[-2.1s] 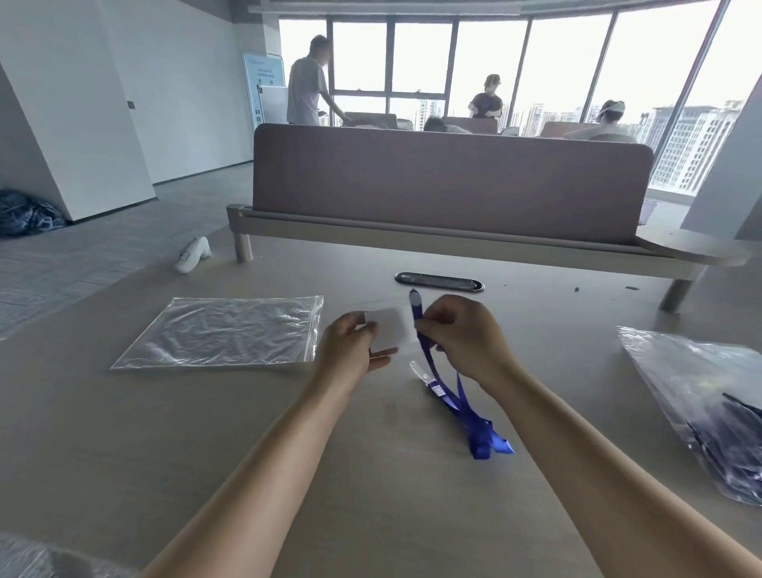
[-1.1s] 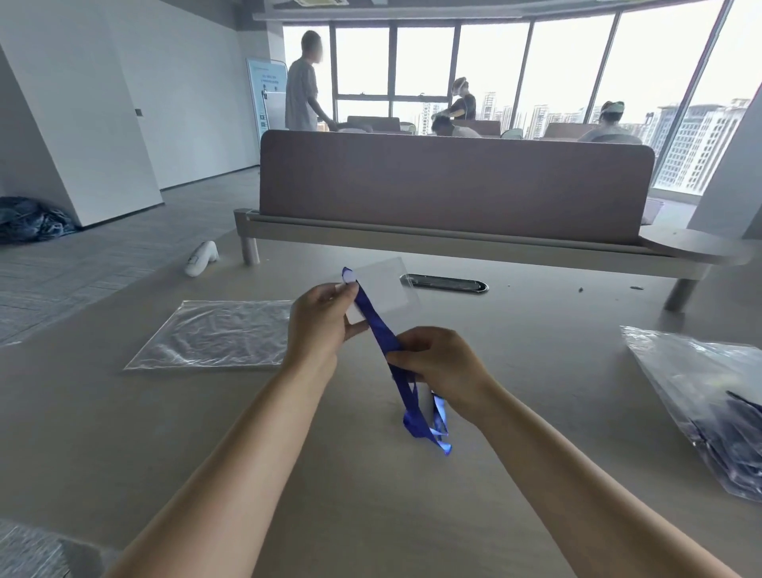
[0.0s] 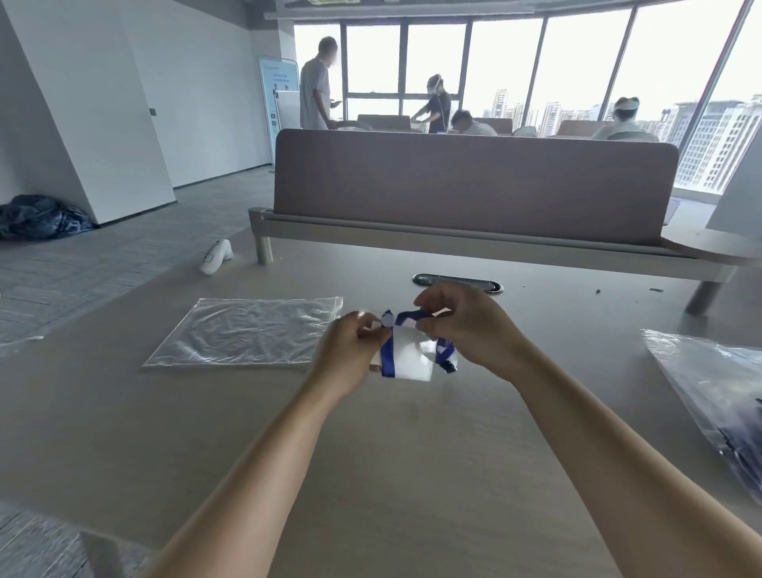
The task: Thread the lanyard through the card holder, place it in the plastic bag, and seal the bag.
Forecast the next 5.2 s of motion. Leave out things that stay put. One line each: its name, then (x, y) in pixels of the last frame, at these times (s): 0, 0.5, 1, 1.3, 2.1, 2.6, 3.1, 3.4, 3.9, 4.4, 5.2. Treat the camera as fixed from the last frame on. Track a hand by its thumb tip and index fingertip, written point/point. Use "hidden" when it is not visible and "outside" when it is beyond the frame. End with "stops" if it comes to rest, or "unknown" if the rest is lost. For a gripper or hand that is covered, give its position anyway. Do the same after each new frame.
clear card holder: (411, 355) (384, 304) (394, 352) (412, 402) (399, 367) (384, 376) (338, 373) (309, 378) (350, 357) (416, 368) (482, 400)
blue lanyard: (405, 340) (384, 337) (374, 358) (395, 388) (383, 362) (367, 368) (320, 364) (292, 368) (337, 344) (404, 353) (470, 378)
clear zip bag: (250, 333) (250, 333) (250, 333) (250, 333) (250, 333) (250, 333) (250, 333) (250, 333) (250, 333) (301, 348) (340, 364)
left hand: (385, 327)/(387, 339) (347, 304)/(348, 304) (365, 327)/(372, 324) (394, 363)/(396, 356) (383, 327)/(377, 340) (361, 334)/(359, 340) (317, 331)/(313, 337) (289, 334)/(287, 340) (310, 321)/(313, 330) (358, 366)/(358, 372) (435, 391)/(416, 384)
right hand: (421, 325)/(417, 307) (395, 368)/(389, 370) (436, 383)/(424, 374) (429, 353)/(422, 344) (397, 324)/(388, 337) (373, 342)/(381, 335) (325, 336)/(328, 330) (294, 337)/(294, 342) (347, 317)/(351, 328) (422, 334)/(422, 343) (489, 361)/(490, 371)

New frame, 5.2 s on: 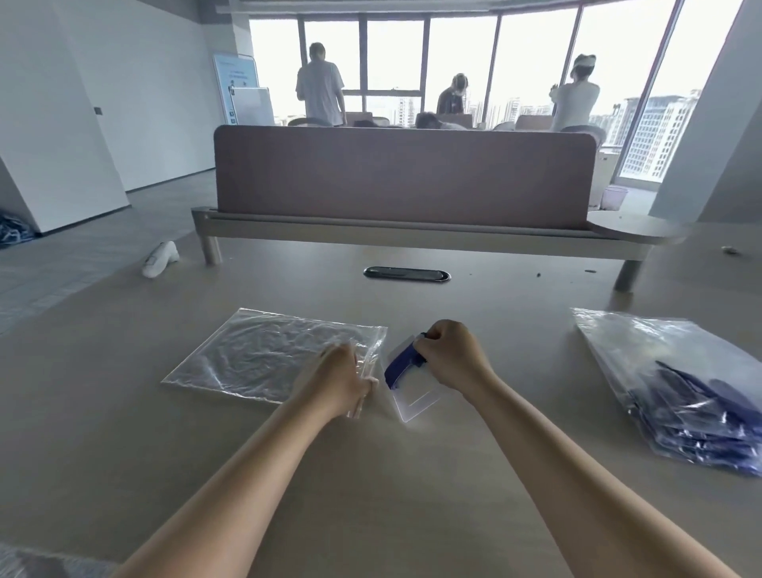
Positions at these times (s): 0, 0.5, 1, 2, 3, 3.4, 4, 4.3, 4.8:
clear card holder: (417, 381) (405, 380) (415, 354) (377, 352) (368, 374) (363, 356) (357, 329) (352, 334) (349, 347)
blue lanyard: (405, 361) (394, 362) (408, 347) (382, 343) (384, 373) (372, 356) (360, 327) (352, 337) (351, 345)
clear zip bag: (283, 359) (282, 356) (312, 351) (310, 344) (348, 339) (357, 328) (364, 318) (360, 324) (354, 331)
left hand: (374, 377)/(356, 372) (354, 360)/(348, 370) (368, 365)/(363, 372) (363, 342)/(363, 353) (353, 392)/(340, 376) (317, 349)/(323, 355) (333, 330)/(320, 316) (314, 328)/(312, 326) (334, 335)/(328, 339)
right hand: (423, 344)/(423, 353) (420, 350)/(416, 355) (433, 341)/(430, 348) (378, 347)/(389, 347) (415, 345)/(404, 344) (418, 333)/(407, 331) (394, 316)/(404, 301) (410, 327)/(409, 316) (365, 334)/(363, 319)

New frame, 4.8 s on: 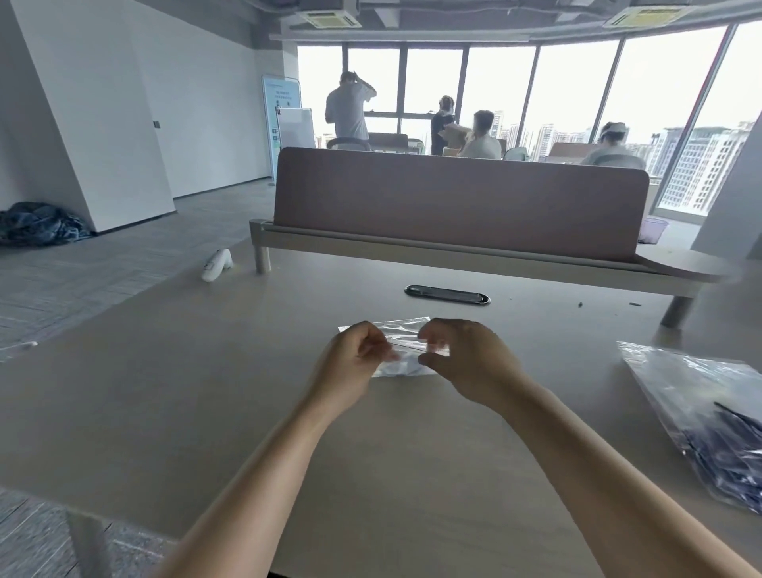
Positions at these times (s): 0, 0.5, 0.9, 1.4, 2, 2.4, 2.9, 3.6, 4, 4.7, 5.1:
clear card holder: (405, 361) (389, 372) (380, 376) (386, 378) (390, 372) (401, 373) (407, 371) (415, 374) (417, 369) (410, 360) (433, 360)
blue lanyard: (407, 360) (393, 374) (383, 378) (384, 376) (390, 352) (398, 353) (403, 355) (414, 355) (415, 354) (415, 361) (433, 364)
clear zip bag: (401, 347) (383, 354) (375, 356) (380, 355) (388, 358) (396, 354) (403, 357) (409, 357) (412, 358) (419, 353) (440, 338)
left hand: (391, 348)/(386, 352) (363, 358)/(372, 362) (364, 360)/(368, 365) (365, 362)/(372, 370) (368, 366)/(374, 366) (392, 363)/(392, 362) (390, 361)/(391, 350) (404, 361)/(405, 352) (396, 355)/(403, 363) (382, 339)/(379, 344) (390, 306)/(392, 312)
right hand: (421, 350)/(419, 335) (401, 351)/(398, 354) (378, 357)/(378, 362) (379, 358)/(380, 362) (400, 360)/(403, 364) (409, 357)/(407, 363) (420, 360)/(421, 366) (432, 361)/(430, 370) (445, 361)/(447, 367) (494, 332)/(489, 337) (539, 312)/(534, 316)

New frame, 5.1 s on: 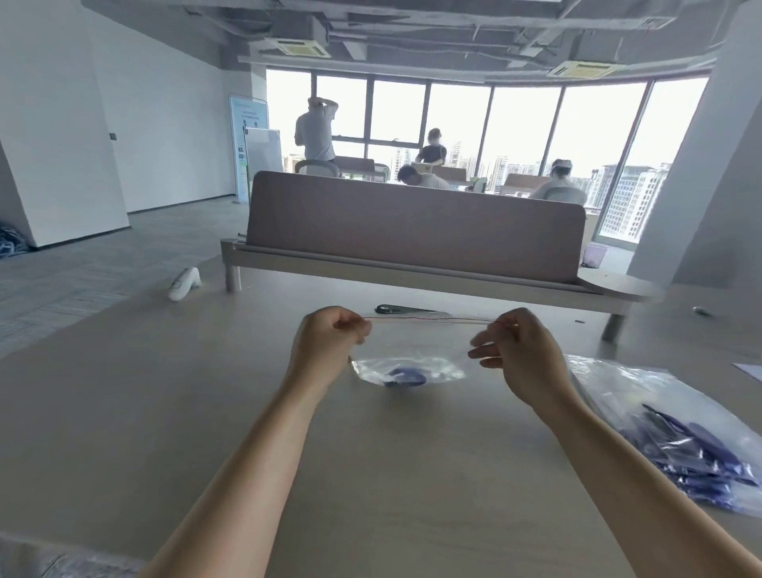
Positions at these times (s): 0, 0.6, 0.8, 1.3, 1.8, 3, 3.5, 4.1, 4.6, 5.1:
clear card holder: (405, 373) (575, 434) (674, 441) (741, 460) (709, 474) (700, 485) (705, 489) (546, 436) (533, 321) (676, 161)
blue lanyard: (405, 377) (539, 429) (629, 435) (698, 456) (680, 480) (669, 491) (674, 494) (523, 430) (516, 315) (642, 159)
clear zip bag: (411, 353) (571, 364) (660, 357) (714, 383) (675, 432) (665, 448) (679, 425) (543, 367) (540, 286) (664, 133)
stack of bagged lanyards: (669, 429) (669, 429) (669, 429) (669, 429) (669, 429) (681, 439) (714, 410) (575, 350) (557, 268) (690, 107)
left hand: (365, 324)/(367, 329) (512, 256)/(516, 266) (597, 231)/(598, 241) (649, 266)/(655, 272) (608, 325)/(611, 325) (596, 365)/(589, 352) (613, 318)/(588, 298) (509, 267)/(505, 261) (512, 230)/(514, 219) (616, 81)/(615, 68)
right hand: (496, 328)/(492, 332) (688, 273)/(690, 282) outside outside (707, 355)/(709, 348) (665, 382)/(673, 381) (713, 336)/(732, 329) (602, 291)/(615, 293) (596, 254)/(606, 256) (731, 103)/(740, 102)

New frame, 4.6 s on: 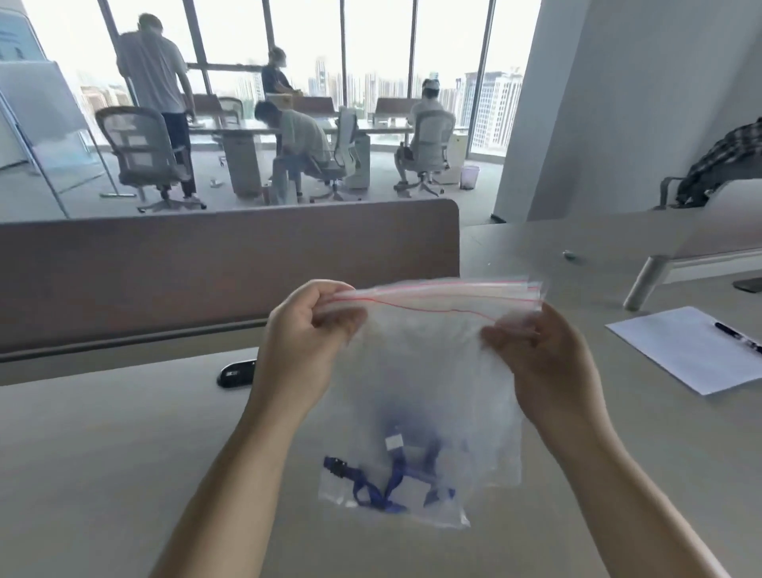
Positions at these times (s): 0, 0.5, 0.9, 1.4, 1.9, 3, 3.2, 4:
clear card holder: (411, 491) (643, 350) outside hidden outside outside outside outside
blue lanyard: (383, 484) (570, 345) (755, 405) hidden outside outside outside outside
clear zip bag: (413, 408) (587, 211) outside outside outside outside outside outside
stack of bagged lanyards: (432, 390) (616, 180) outside outside outside outside outside outside
left hand: (359, 312)/(357, 296) (479, 60)/(473, 29) outside outside outside outside outside outside
right hand: (482, 329)/(495, 331) (671, 105)/(686, 105) outside outside outside outside outside outside

